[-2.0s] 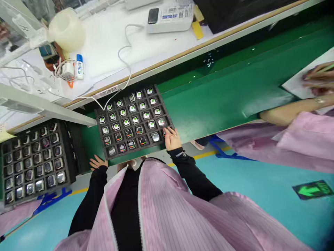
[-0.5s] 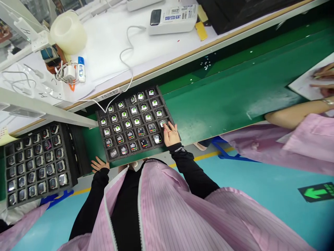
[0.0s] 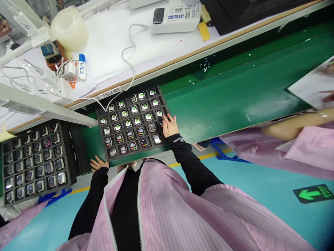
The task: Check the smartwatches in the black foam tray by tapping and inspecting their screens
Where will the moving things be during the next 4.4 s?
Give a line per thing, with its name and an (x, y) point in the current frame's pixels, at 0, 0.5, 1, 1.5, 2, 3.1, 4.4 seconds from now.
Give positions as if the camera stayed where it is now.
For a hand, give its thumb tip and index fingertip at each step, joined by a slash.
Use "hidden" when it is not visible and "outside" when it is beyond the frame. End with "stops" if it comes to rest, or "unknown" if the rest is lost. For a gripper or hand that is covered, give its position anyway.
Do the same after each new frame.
right hand: (164, 122)/(161, 116) (160, 119)/(157, 113) (148, 123)/(145, 118) (137, 128)/(135, 123) (128, 131)/(126, 126) (119, 135)/(116, 131) (117, 148)/(110, 139)

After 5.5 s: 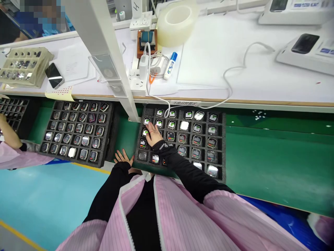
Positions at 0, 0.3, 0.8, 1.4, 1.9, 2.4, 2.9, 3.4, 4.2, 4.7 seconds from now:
right hand: (147, 134)/(147, 122) (146, 130)/(147, 118) (147, 136)/(146, 125) (150, 134)/(148, 127) (159, 128)/(157, 123) (166, 129)/(163, 123) (159, 129)/(156, 123) (160, 128)/(158, 123) (173, 129)/(170, 123) (180, 129)/(178, 123)

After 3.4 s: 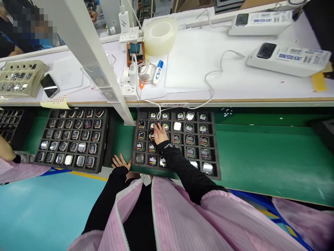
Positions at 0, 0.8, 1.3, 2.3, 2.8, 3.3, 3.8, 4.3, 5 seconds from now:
black foam tray of smartwatches: (176, 141) (176, 141) (176, 141) (176, 141) (176, 141) (176, 141) (171, 139) (177, 150) (179, 149)
right hand: (155, 130)/(153, 125) (167, 130)/(164, 125) (174, 130)/(171, 125) (190, 133)/(188, 127) (193, 131)/(191, 125) (223, 161)/(216, 158) (213, 164)/(205, 171) (228, 166)/(225, 168) (207, 141)/(210, 131)

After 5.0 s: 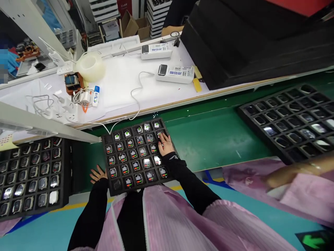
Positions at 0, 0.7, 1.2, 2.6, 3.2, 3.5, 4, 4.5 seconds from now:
left hand: (105, 169)/(97, 167) (106, 169)/(97, 167) (106, 169)/(97, 167) (106, 169)/(97, 168) (106, 166)/(96, 161) (105, 172)/(99, 166) (111, 190)/(105, 185) (112, 190)/(103, 185)
right hand: (159, 143)/(159, 133) (160, 136)/(159, 129) (157, 131)/(156, 125) (143, 146)/(139, 149) (153, 163)/(147, 163) (133, 168)/(131, 170) (110, 186)/(116, 190) (116, 184)/(122, 187)

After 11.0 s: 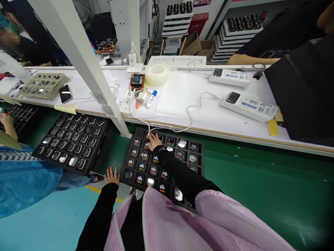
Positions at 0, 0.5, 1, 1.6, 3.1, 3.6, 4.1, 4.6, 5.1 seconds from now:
right hand: (148, 142)/(147, 133) (154, 155)/(151, 144) (155, 165)/(151, 156) (177, 145)/(184, 142) unknown

